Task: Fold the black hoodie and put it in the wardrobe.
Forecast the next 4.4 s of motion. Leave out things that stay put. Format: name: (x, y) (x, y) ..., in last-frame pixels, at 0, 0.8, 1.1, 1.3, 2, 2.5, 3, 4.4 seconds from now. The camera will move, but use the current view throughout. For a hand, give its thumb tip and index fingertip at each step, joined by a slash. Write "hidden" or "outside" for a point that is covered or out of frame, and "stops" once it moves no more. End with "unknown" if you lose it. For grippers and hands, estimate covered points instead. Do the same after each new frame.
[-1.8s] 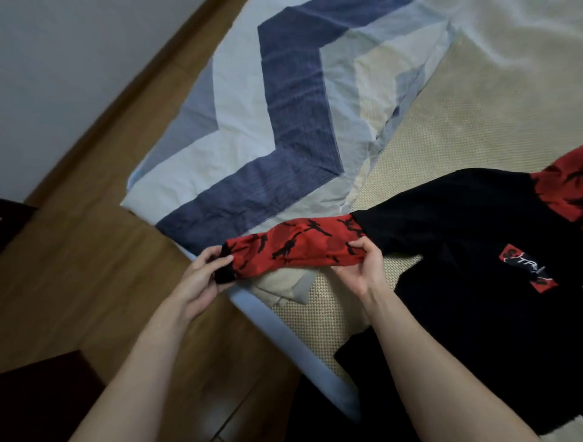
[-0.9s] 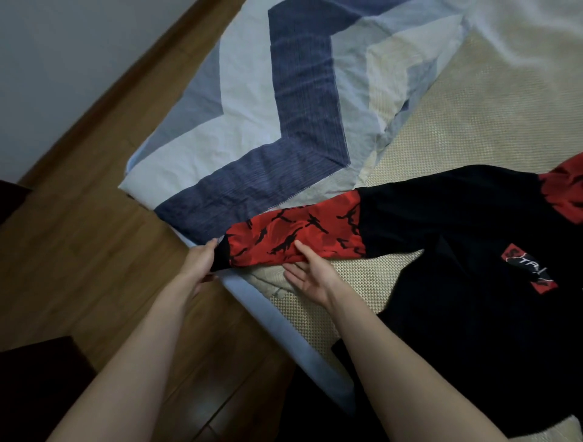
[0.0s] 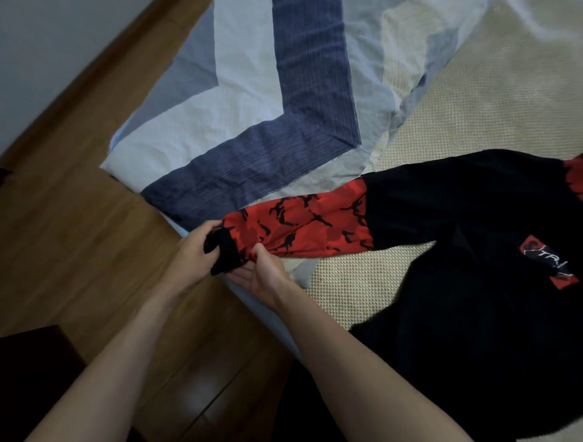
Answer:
black hoodie with red camouflage hood and sleeves: (487, 301) (506, 306) (525, 308) (514, 316) (507, 336) (503, 348) (511, 377) (508, 348)
right hand: (249, 251)/(232, 251) (265, 252)/(260, 256) (396, 328)/(390, 334) (487, 412)/(500, 417) outside outside outside (420, 362)/(422, 380)

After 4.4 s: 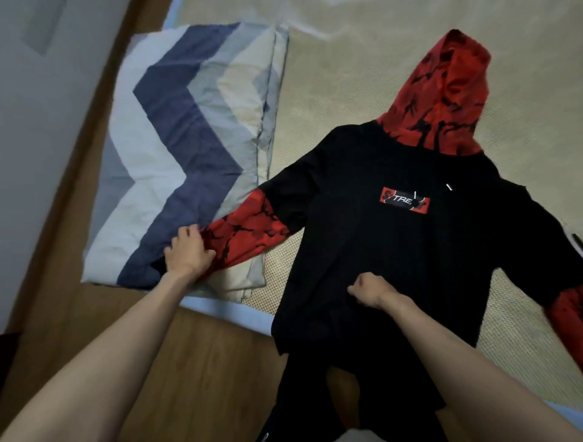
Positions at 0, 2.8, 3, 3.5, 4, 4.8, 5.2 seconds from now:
black hoodie with red camouflage hood and sleeves: (396, 246) hidden (464, 259) (439, 248) (440, 238) (444, 225) (442, 227)

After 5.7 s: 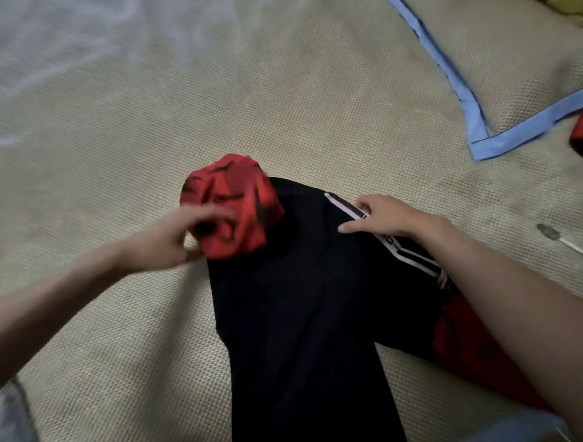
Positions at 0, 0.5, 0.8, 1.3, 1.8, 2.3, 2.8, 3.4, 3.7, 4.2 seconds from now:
black hoodie with red camouflage hood and sleeves: (301, 287) (313, 312) (314, 318) (328, 345) (323, 347) (302, 378) (290, 349) (299, 373) (298, 365) (299, 349)
left hand: (205, 256)/(237, 225) (300, 254)/(286, 213) (336, 257)/(327, 216) (359, 279)/(356, 244) (413, 318)/(414, 280) (160, 251)/(227, 255) (209, 288)/(193, 281) outside outside (243, 242)/(240, 231)
right hand: (338, 230)/(357, 221) (476, 246)/(492, 229) (578, 324)/outside outside outside/(582, 339) (229, 281)/(247, 292) (349, 308)/(397, 342) (327, 266)/(342, 246) (322, 274)/(337, 269) (309, 283)/(309, 272)

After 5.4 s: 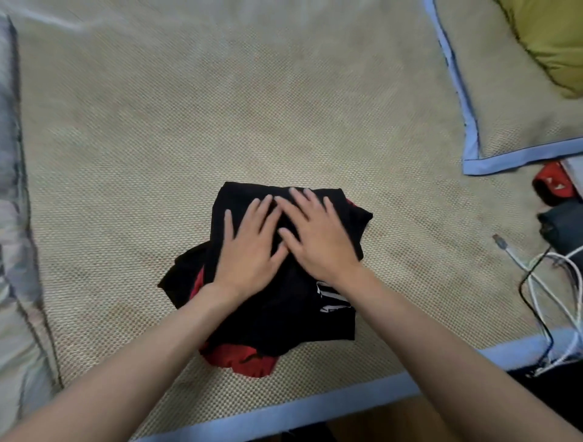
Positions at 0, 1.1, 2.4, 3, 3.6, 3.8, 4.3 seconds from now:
black hoodie with red camouflage hood and sleeves: (278, 273) (354, 275) hidden hidden hidden hidden hidden
left hand: (282, 243)/(273, 208) (339, 255)/(321, 242) unknown
right hand: (285, 230)/(283, 199) (430, 264)/(426, 240) unknown

